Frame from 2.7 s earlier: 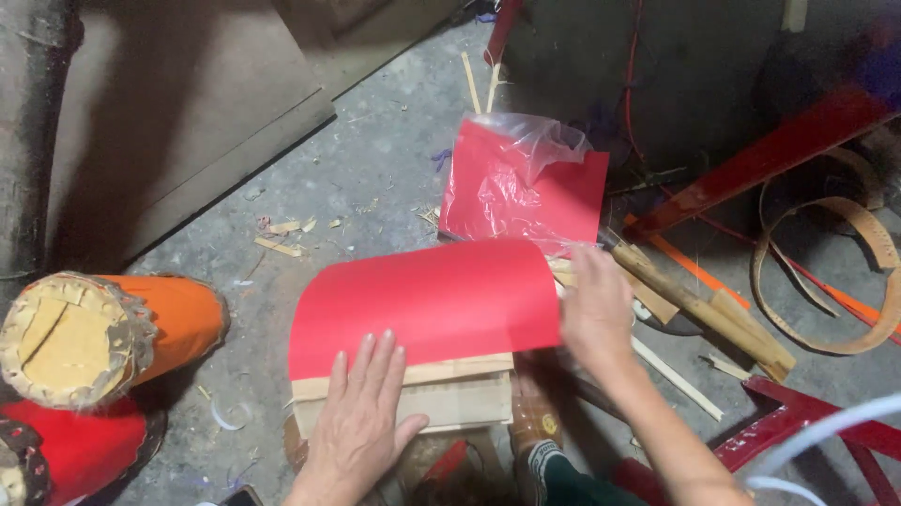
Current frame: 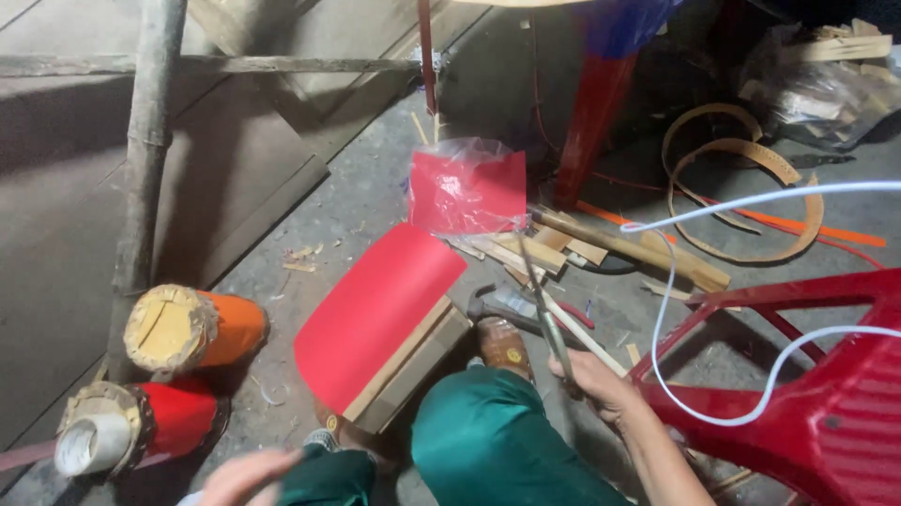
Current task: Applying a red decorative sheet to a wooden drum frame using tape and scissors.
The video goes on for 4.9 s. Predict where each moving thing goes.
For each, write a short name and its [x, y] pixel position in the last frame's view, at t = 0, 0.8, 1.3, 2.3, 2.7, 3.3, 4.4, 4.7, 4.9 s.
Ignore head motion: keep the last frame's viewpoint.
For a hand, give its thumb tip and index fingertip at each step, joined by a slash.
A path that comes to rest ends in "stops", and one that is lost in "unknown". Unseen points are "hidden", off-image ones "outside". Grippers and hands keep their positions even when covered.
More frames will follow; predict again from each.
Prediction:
metal scissors: [546, 320] [506, 317] [513, 337] [503, 272] [501, 278] [508, 325] [472, 324] stops
curved red decorative sheet: [377, 315] [373, 260] [360, 249] [388, 271] [388, 271] [382, 302] stops
left hand: [322, 465]/[329, 447] [449, 288]/[446, 256] [435, 270]/[473, 242] [495, 304]/[498, 294] [491, 300]/[486, 309] [435, 272]/[458, 254] [434, 270]/[450, 261] [414, 248]/[418, 214] [396, 300]/[366, 248]
right hand: [543, 360]/[553, 370] [512, 348]/[500, 328] [509, 356]/[507, 345] [487, 304]/[495, 272] [491, 324]/[494, 286] [513, 363]/[522, 352] [478, 338]/[478, 331] [480, 341]/[476, 334] [480, 347]/[476, 329]

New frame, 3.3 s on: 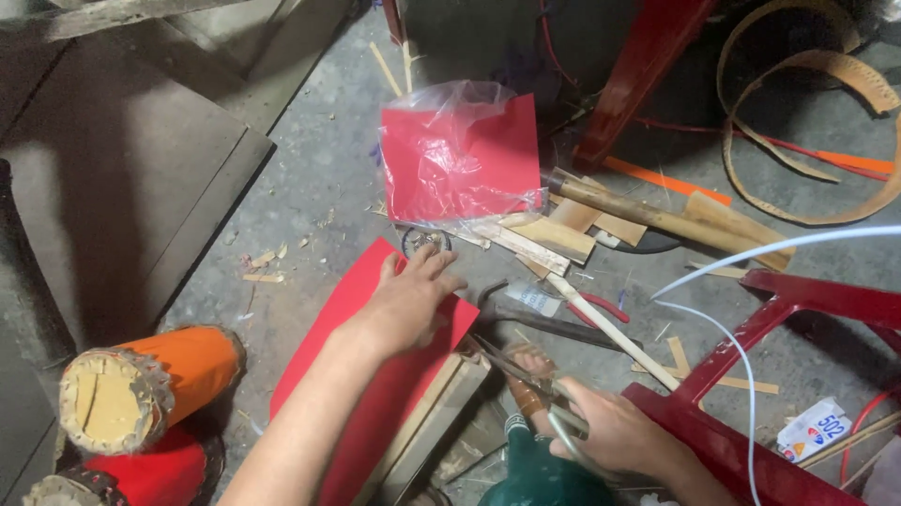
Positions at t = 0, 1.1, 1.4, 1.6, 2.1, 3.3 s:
metal scissors: [538, 385] [489, 374] [487, 375] [484, 377] [491, 377] [494, 387]
curved red decorative sheet: [369, 368] [365, 368] [373, 366] [374, 356] [366, 343] [367, 342]
left hand: [434, 320]/[463, 286] [433, 319]/[454, 307] [402, 299]/[401, 249] [388, 374]/[335, 299] [419, 405]/[424, 371] [427, 406]/[434, 374]
right hand: [551, 447]/[560, 422] [500, 401]/[497, 380] [503, 404]/[495, 383] [503, 409]/[493, 373] [493, 406]/[498, 381] [505, 413]/[517, 411]

